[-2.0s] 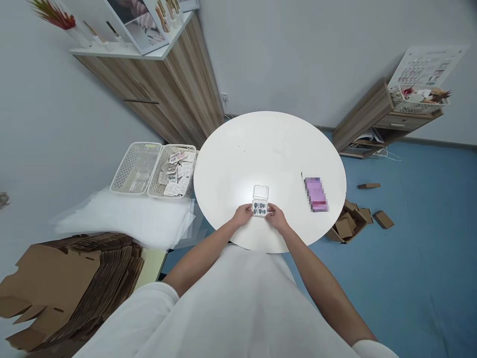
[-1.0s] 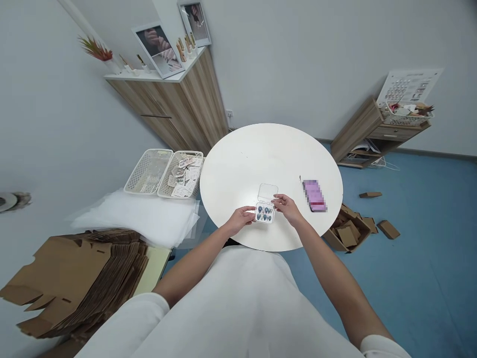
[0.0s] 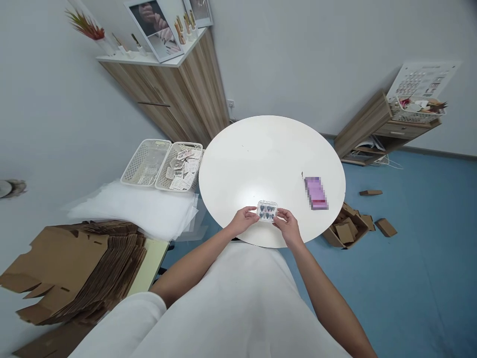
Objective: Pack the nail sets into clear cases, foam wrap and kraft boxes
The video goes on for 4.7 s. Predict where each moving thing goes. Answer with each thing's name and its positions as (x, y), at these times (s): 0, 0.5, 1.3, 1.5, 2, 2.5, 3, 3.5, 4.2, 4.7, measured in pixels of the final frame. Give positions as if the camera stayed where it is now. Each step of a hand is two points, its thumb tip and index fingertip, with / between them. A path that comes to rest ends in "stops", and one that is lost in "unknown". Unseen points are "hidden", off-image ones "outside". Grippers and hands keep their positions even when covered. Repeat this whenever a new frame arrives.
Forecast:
clear plastic case with nail set: (267, 212) (253, 209) (209, 180) (209, 177) stops
left hand: (259, 217)/(257, 210) (246, 216)/(244, 211) (207, 188)/(205, 182) (208, 184)/(205, 179) (208, 185)/(205, 177) (208, 189)/(205, 183) (196, 217)/(198, 207) (160, 249)/(163, 238) (160, 229)/(153, 226) (154, 233)/(151, 226)
right hand: (275, 217)/(277, 210) (259, 215)/(263, 209) (214, 185)/(219, 180) (212, 183)/(219, 177) (211, 183)/(219, 175) (212, 190)/(218, 181) (213, 209)/(211, 202) (194, 216)/(193, 211) (176, 215)/(175, 205) (165, 212)/(168, 214)

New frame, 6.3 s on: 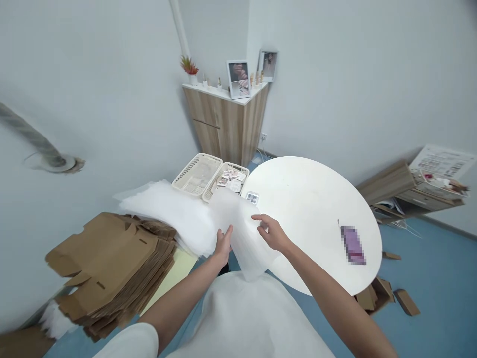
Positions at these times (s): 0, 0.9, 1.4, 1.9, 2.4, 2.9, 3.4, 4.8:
clear plastic case with nail set: (253, 198) (253, 198) (253, 198) (253, 198) (253, 198) (260, 202) (298, 237) (297, 250)
white foam wrap sheet: (242, 231) (306, 234) (295, 232) stops
left hand: (234, 229)/(229, 225) (295, 228)/(290, 215) (283, 226)/(279, 214) (285, 245)/(291, 233) (254, 209)/(246, 198) (255, 213)/(253, 202) (288, 246)/(291, 233) (287, 264)/(287, 255)
right hand: (262, 229)/(252, 219) (331, 261)/(328, 250) (314, 254)/(315, 244) (304, 256)/(306, 246) (272, 217)/(273, 209) (263, 212)/(265, 204) (307, 252)/(306, 240) (302, 266)/(298, 266)

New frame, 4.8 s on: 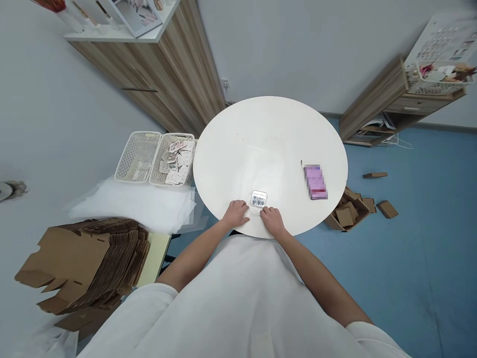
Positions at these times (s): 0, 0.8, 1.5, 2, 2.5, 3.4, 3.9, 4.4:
clear plastic case with nail set: (259, 200) (259, 200) (259, 200) (258, 206) (254, 213) (254, 205) hidden hidden
left hand: (248, 218)/(248, 211) (240, 213)/(241, 215) (239, 204)/(240, 205) (245, 212)/(251, 210) (246, 222)/(249, 214) (247, 200)/(250, 196) (244, 195)/(242, 196) (248, 212)/(253, 201)
right hand: (265, 216)/(262, 217) (263, 225)/(264, 218) (271, 212)/(271, 216) (265, 216)/(262, 212) (256, 225)/(258, 218) (261, 201)/(262, 205) (270, 203)/(270, 206) (256, 213)/(257, 205)

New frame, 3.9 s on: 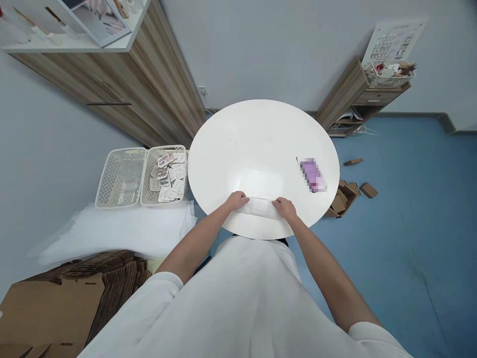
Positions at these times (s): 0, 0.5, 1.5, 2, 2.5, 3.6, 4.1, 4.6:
white foam wrap sheet: (259, 198) (260, 196) (256, 199) (257, 198) (258, 196) (255, 200) (251, 197) (246, 198)
left hand: (248, 200)/(245, 201) (255, 215)/(259, 204) (247, 200)/(246, 200) (240, 196)/(237, 196) (257, 214)/(262, 202) (259, 224)/(267, 209) (245, 215)/(234, 203) unknown
right hand: (275, 203)/(275, 206) (263, 215)/(262, 207) (266, 200)/(266, 200) (276, 201)/(277, 198) (273, 206)/(283, 201) (271, 205)/(268, 199) (265, 208)/(262, 195) (258, 209)/(256, 195)

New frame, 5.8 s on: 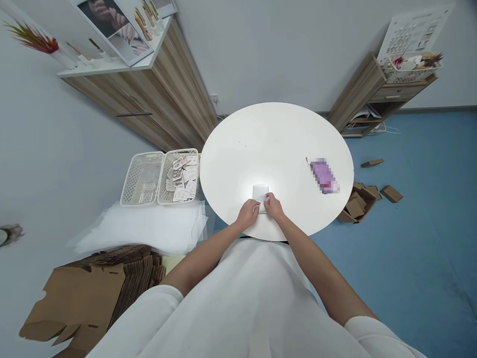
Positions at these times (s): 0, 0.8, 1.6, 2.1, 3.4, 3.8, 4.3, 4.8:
white foam wrap sheet: (260, 199) (259, 201) (261, 204) (261, 203) (225, 182) (214, 171) stops
left hand: (260, 210)/(263, 205) (258, 217)/(262, 202) (256, 204)/(254, 203) (253, 205)/(253, 207) (222, 194)/(221, 187) (214, 186)/(210, 177) (213, 187)/(207, 178) (217, 202)/(214, 194)
right hand: (266, 203)/(264, 197) (267, 214)/(259, 201) (267, 201)/(269, 200) (270, 200)/(270, 195) (228, 187)/(231, 179) (219, 182)/(218, 173) (225, 186)/(231, 172) (251, 199)/(251, 189)

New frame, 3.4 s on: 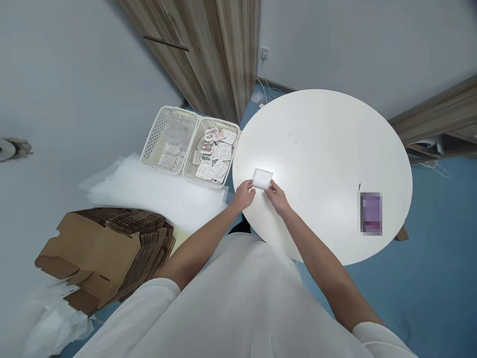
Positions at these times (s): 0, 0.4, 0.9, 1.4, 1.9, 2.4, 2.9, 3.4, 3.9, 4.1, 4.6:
white foam wrap sheet: (262, 179) (253, 162) stops
flat kraft box blank: (89, 257) (89, 257) (89, 257) (89, 257) (89, 257) (89, 257) (89, 257) (96, 255) (79, 259) (78, 258) (98, 239)
left hand: (253, 190)/(253, 181) (246, 178)/(245, 165) (246, 179)/(242, 166) (251, 203)/(249, 191) (241, 234)/(237, 221) (174, 283)/(173, 260) (100, 308)/(104, 295) (103, 283)/(100, 276) (92, 289)/(57, 292) (87, 289)/(56, 294) (68, 285)/(76, 268)
right hand: (265, 189)/(268, 178) (256, 179)/(256, 165) (262, 185)/(270, 169) (292, 217)/(292, 202) (275, 230)/(270, 218) (200, 246)/(197, 236) (135, 243)/(128, 237) (144, 233)/(143, 232) (119, 238)/(112, 237) (118, 238)/(115, 236) (148, 227)/(150, 222)

